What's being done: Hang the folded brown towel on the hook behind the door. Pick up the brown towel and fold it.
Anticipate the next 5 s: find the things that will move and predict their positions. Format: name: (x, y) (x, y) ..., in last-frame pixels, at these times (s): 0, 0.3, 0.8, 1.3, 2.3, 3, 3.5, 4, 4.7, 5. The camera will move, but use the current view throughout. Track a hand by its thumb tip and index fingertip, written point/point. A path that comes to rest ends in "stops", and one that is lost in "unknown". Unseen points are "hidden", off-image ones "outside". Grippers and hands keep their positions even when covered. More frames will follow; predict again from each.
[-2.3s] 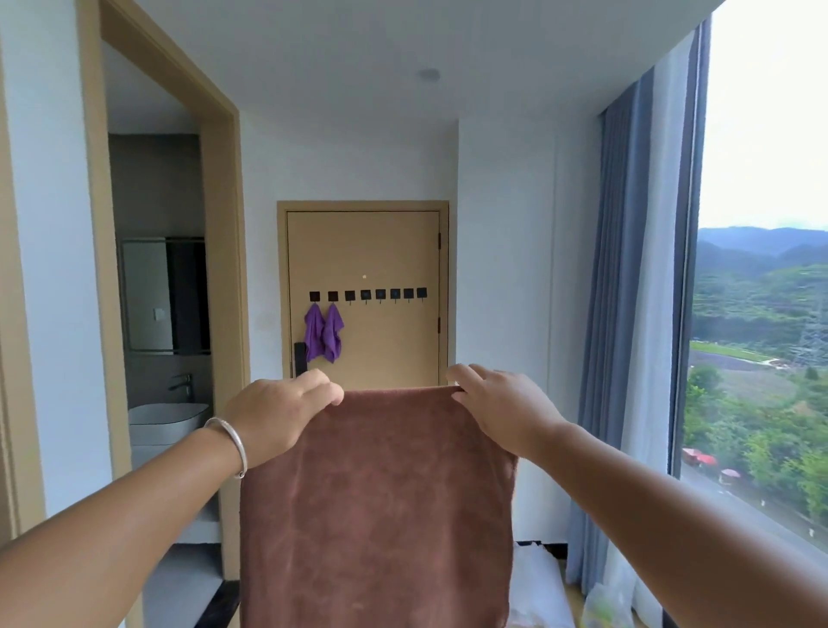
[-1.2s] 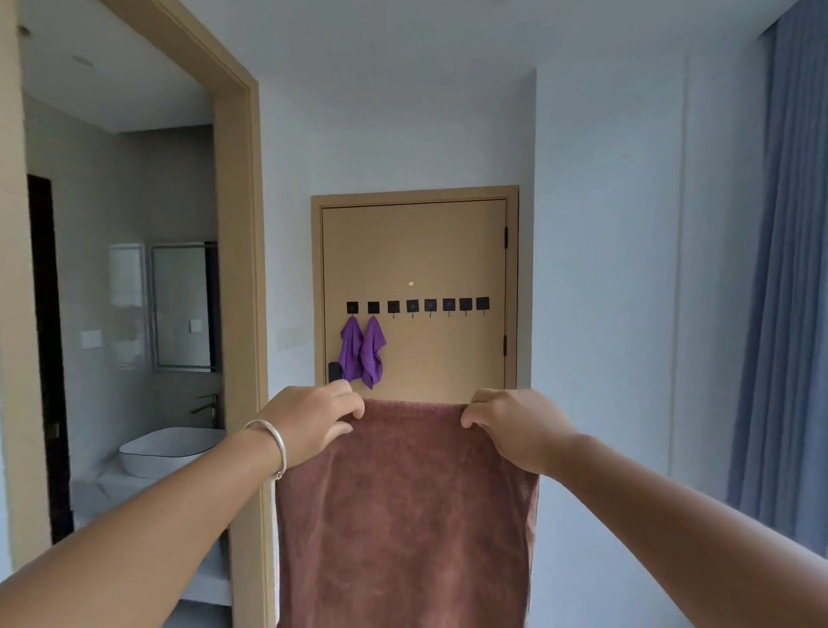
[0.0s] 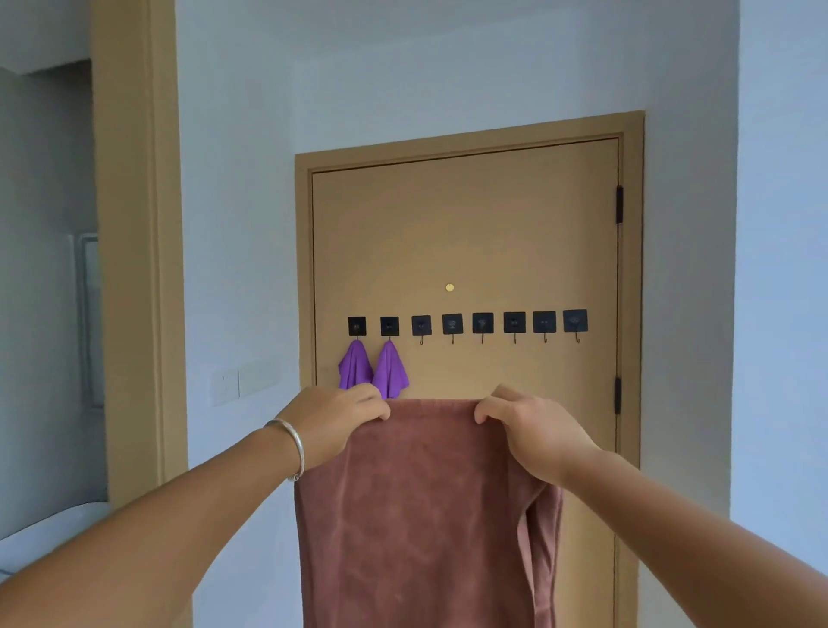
brown towel: (427, 518) (427, 451) (399, 396) (409, 376) (414, 377) (415, 384) (414, 380) (420, 385) hidden hidden
left hand: (344, 415)/(385, 413) (364, 387)/(403, 378) (363, 354)/(394, 344) (377, 341)/(401, 332) (404, 359)/(415, 350) (421, 384)/(417, 367) (411, 369)/(413, 355) (447, 351)/(446, 332) (514, 401)/(528, 381) (551, 447)/(580, 426)
right hand: (519, 423)/(476, 419) (481, 388)/(449, 379) (439, 353)/(429, 348) (435, 337)/(429, 333) (436, 354)/(433, 351) (424, 376)/(424, 365) (429, 382)/(431, 365) (462, 361)/(465, 338) (518, 415)/(540, 397) (542, 465)/(574, 444)

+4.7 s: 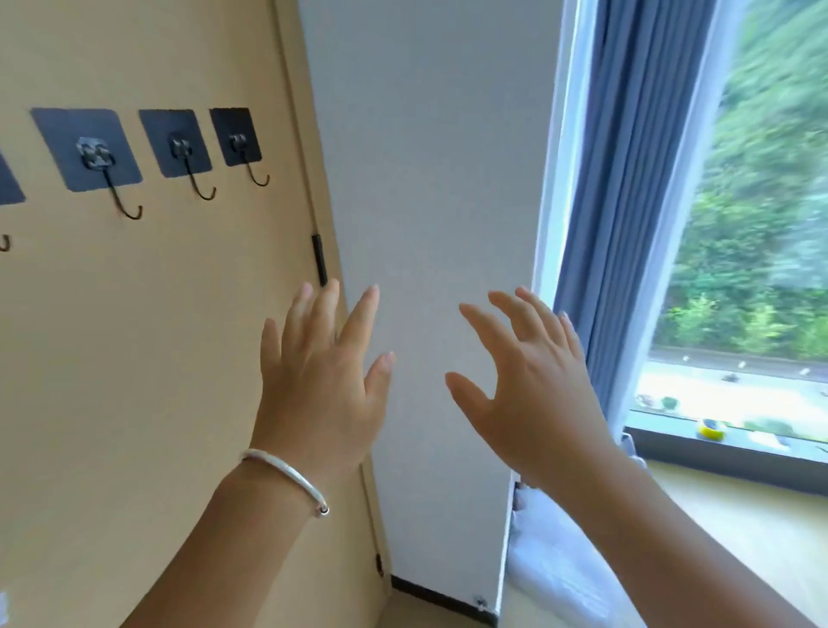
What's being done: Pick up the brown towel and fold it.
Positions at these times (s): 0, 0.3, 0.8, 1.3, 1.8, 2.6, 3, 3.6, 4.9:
left hand: (384, 347)/(368, 286) (700, 366)/(689, 296) unknown
right hand: (447, 370)/(462, 301) (793, 406)/outside unknown

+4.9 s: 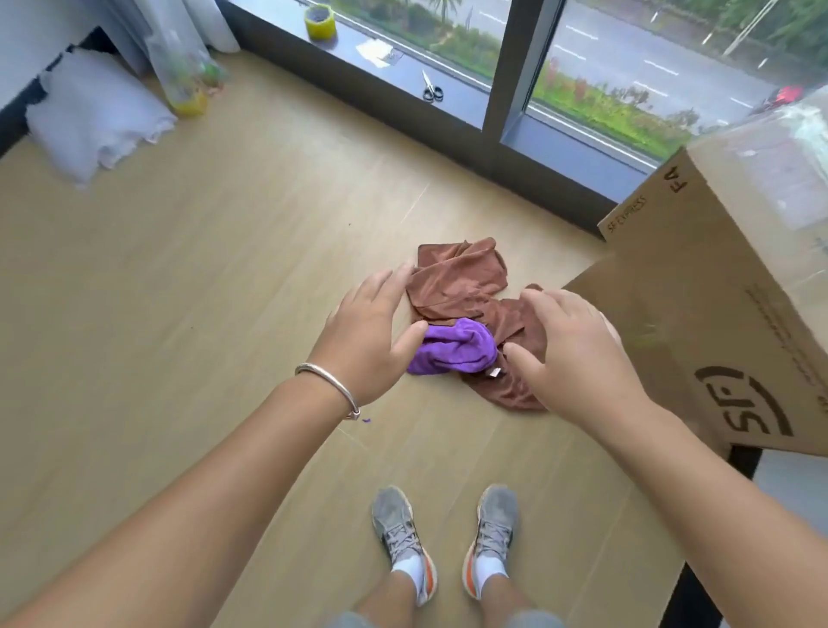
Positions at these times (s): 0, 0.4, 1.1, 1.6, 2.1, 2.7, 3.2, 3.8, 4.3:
brown towel: (455, 276) (455, 276) (453, 275) (452, 281) (433, 287) (425, 291) (404, 295) (243, 280) (70, 358)
left hand: (422, 317)/(410, 254) (430, 338)/(419, 310) (469, 305)/(466, 294) (439, 301)/(444, 302) (370, 287)/(378, 292) (361, 301)/(364, 300) (326, 294)/(330, 290) (39, 305)/(46, 295) outside
right hand: (510, 342)/(524, 289) (466, 341)/(470, 313) (478, 316)/(485, 304) (458, 303)/(457, 300) (461, 298)/(460, 295) (441, 293)/(443, 293) (439, 264)/(440, 264) (318, 184)/(326, 193) (103, 201)/(120, 218)

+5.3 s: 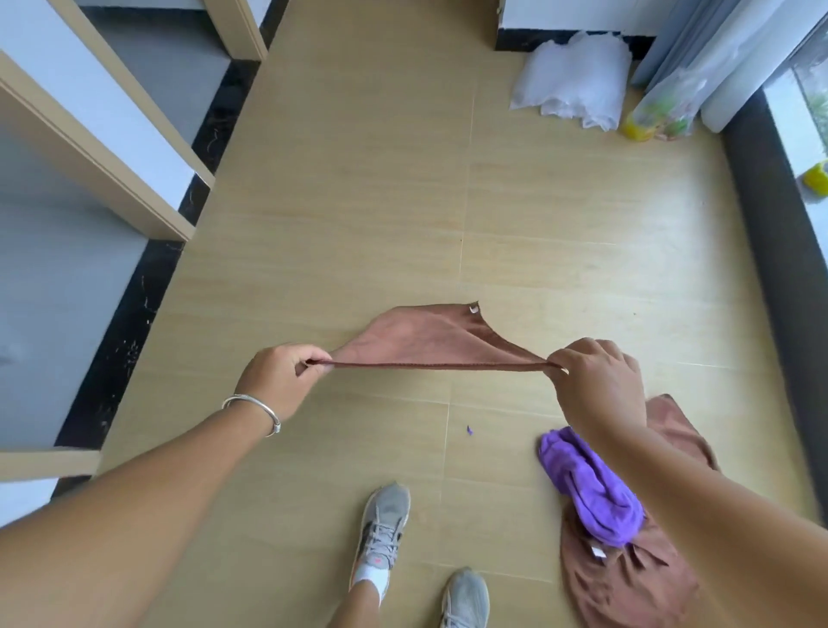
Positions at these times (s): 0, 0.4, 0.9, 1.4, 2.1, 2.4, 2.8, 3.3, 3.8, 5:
brown towel: (433, 342) (430, 441) (427, 454) (429, 448) (432, 440) (431, 424) (429, 422) (427, 384) (425, 384) (407, 393)
left hand: (327, 367)/(332, 368) (344, 507)/(346, 508) (355, 470)/(361, 470) (370, 409)/(373, 409) (380, 372)/(382, 374) (382, 352)/(383, 354) (410, 441)/(406, 408) (410, 399)/(405, 369) (390, 435)/(394, 410) (344, 366)/(342, 367)
right hand: (551, 366)/(549, 368) (532, 494)/(533, 494) (504, 476)/(504, 479) (486, 407)/(486, 408) (485, 375)/(486, 376) (489, 361)/(490, 360) (441, 428)/(445, 403) (439, 386)/(448, 364) (452, 439)/(450, 421) (473, 364)/(477, 366)

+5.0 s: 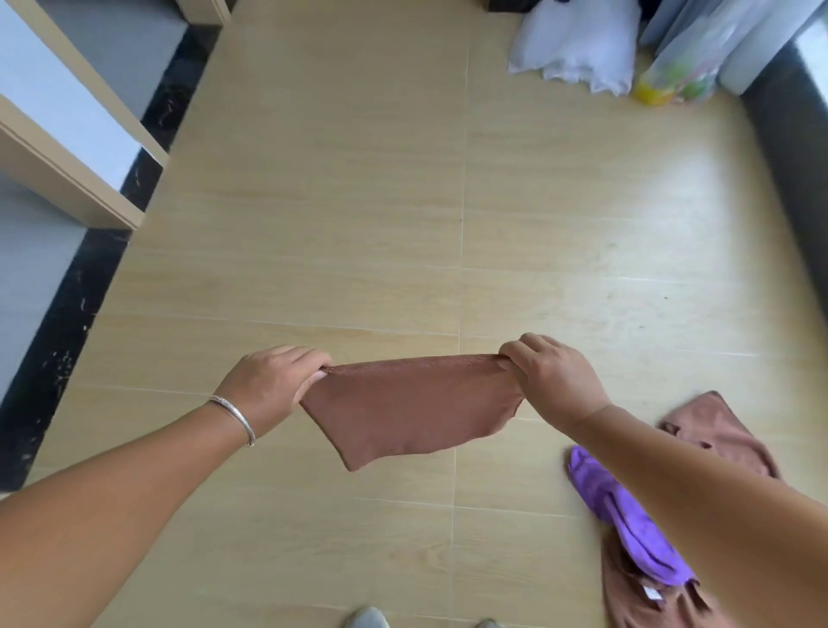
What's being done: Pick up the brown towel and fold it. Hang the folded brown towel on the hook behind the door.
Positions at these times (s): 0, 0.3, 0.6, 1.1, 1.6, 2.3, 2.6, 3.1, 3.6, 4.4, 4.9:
brown towel: (414, 405) (405, 369) hidden hidden hidden hidden hidden hidden hidden outside outside
left hand: (321, 369)/(318, 372) (67, 362)/(193, 356) unknown
right hand: (506, 360)/(511, 362) (608, 268)/(590, 280) unknown

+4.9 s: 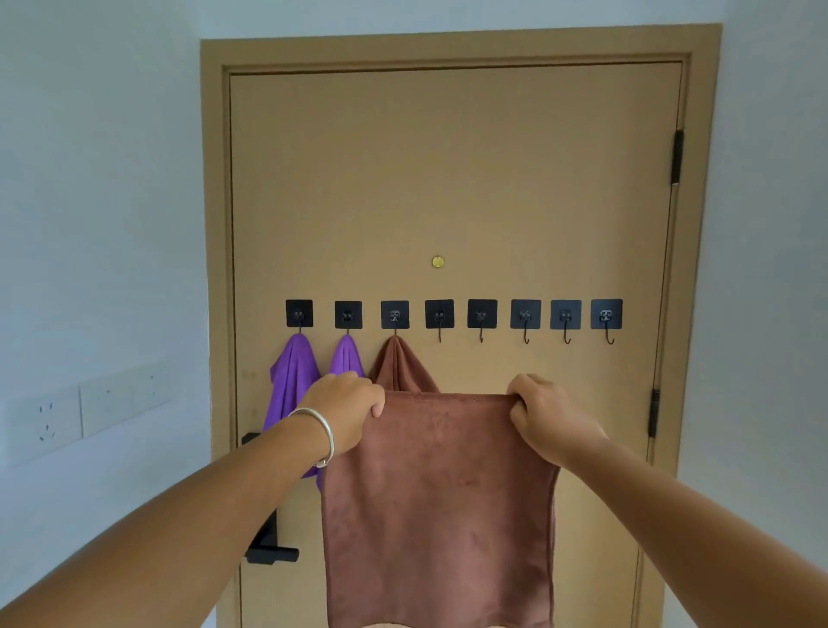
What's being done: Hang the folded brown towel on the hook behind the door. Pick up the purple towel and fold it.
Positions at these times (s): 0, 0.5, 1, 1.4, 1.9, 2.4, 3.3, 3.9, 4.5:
brown towel: (440, 511) (457, 424) (449, 390) (442, 396) (439, 408) (443, 419) hidden hidden hidden
left hand: (345, 410)/(377, 409) (390, 358)/(414, 352) (397, 338)/(417, 319) (400, 349)/(419, 334) (418, 369)/(424, 362) (468, 351)/(470, 325) (696, 422)/(723, 385) unknown
right hand: (520, 399)/(509, 402) (502, 353)/(483, 358) (471, 324)/(458, 320) (470, 343)/(462, 335) (460, 376)/(458, 369) (485, 374)/(481, 361) (717, 446)/(746, 422) unknown

